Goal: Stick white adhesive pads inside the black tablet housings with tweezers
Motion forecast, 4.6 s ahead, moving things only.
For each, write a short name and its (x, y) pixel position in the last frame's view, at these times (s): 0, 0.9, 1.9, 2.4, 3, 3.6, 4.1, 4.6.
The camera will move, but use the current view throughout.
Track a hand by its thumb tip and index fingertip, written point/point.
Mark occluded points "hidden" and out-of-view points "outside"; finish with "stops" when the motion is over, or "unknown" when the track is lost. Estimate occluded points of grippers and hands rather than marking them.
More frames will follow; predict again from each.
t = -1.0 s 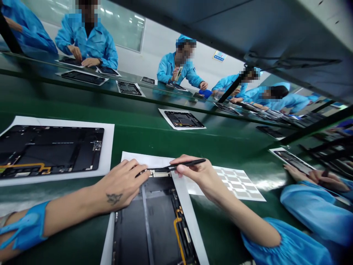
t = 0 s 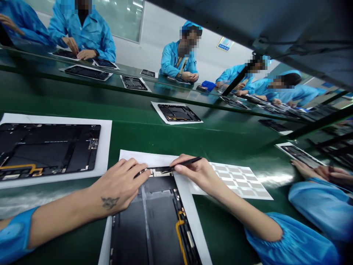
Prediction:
black tweezers: (185, 163) (189, 159) (192, 152) (204, 147) (201, 146) (204, 143) (244, 152) (211, 168)
black tablet housing on white sheet: (152, 222) (152, 222) (150, 219) (151, 210) (73, 90) (11, 92) stops
black tablet housing on white sheet: (178, 113) (178, 113) (178, 113) (178, 113) (178, 113) (157, 105) (152, 205) (152, 233)
left hand: (135, 183)/(149, 175) (136, 163)/(150, 166) (137, 169)/(145, 149) (136, 144)/(128, 148) (70, 79)/(69, 63) (131, 112)/(130, 112) (141, 252)/(149, 259) (178, 196)/(190, 185)
right hand: (174, 166)/(171, 169) (184, 157)/(174, 157) (188, 150)/(176, 149) (199, 141)/(186, 141) (197, 141)/(184, 141) (195, 139)/(191, 147) (237, 148)/(217, 143) (206, 166)/(199, 169)

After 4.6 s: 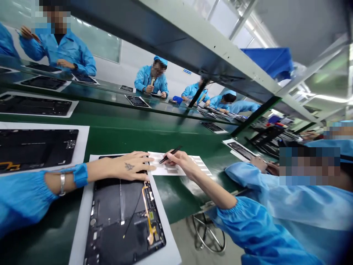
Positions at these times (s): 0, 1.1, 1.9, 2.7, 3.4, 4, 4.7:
black tweezers: (170, 155) (174, 141) (142, 144) stops
white adhesive pad: hidden (162, 148) (135, 161) stops
left hand: (148, 178)/(157, 170) (144, 167)/(153, 160) (116, 163)/(125, 165) (117, 163)/(125, 165) (117, 164)/(125, 165) (117, 164)/(125, 165) (114, 164)/(127, 163)
right hand: (165, 153)/(164, 159) (173, 137)/(170, 142) (135, 143)/(138, 152) (135, 143)/(139, 153) (135, 142)/(142, 155) (134, 143)/(141, 154) (134, 144)/(139, 154)

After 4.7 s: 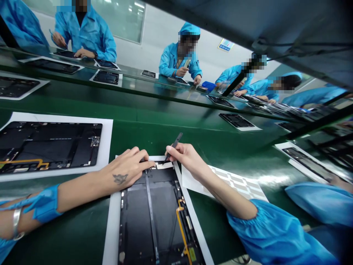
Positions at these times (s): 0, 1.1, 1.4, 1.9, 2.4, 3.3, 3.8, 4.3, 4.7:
black tweezers: (174, 146) (172, 160) (189, 155) (184, 184) (187, 182) (188, 155) (190, 155) (188, 155) (189, 151)
right hand: (164, 146)/(167, 157) (162, 160)/(158, 162) (179, 153)/(175, 159) (173, 180)/(166, 174) (175, 178)/(167, 173) (180, 152)/(177, 159) (181, 154)/(178, 162) (180, 154)/(179, 164) (183, 149)/(177, 154)

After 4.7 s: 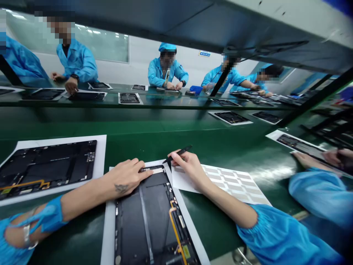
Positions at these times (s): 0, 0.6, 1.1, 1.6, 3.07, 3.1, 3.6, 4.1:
black tablet housing on white sheet: (152, 219) (152, 219) (152, 219) (152, 219) (133, 107) (131, 107) (66, 125) (66, 125)
black tablet housing on white sheet: (49, 166) (49, 166) (49, 166) (49, 166) (49, 166) (49, 166) (49, 166) (62, 169)
left hand: (139, 176)/(152, 172) (137, 175)/(143, 174) (137, 178)/(143, 178) (138, 178)/(144, 177) (101, 98)/(100, 99) (100, 95)/(98, 96) (84, 137)/(84, 134) (81, 145)/(79, 145)
right hand: (171, 153)/(168, 158) (155, 169)/(154, 173) (151, 171)/(149, 173) (162, 169)/(157, 172) (182, 141)/(175, 144) (182, 141)/(175, 144) (181, 146)/(174, 148) (182, 146)/(174, 146)

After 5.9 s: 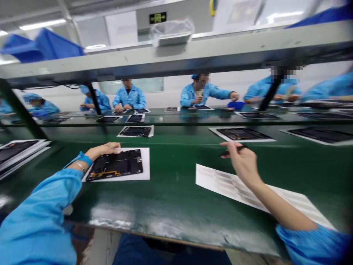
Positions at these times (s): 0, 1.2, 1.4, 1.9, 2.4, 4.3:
black tweezers: (232, 150) (231, 152) (237, 148) (229, 163) (237, 160) (228, 169)
black tablet housing on white sheet: hidden (119, 166) (137, 150) (119, 161) (124, 162) (118, 162)
black tablet housing on white sheet: (242, 134) (242, 134) (242, 134) (242, 134) (242, 134) (171, 204)
right hand: (228, 141)/(221, 146) (222, 145)/(216, 148) (230, 139)/(222, 146) (219, 160)/(214, 155) (227, 158)/(221, 158) (224, 163)/(223, 168)

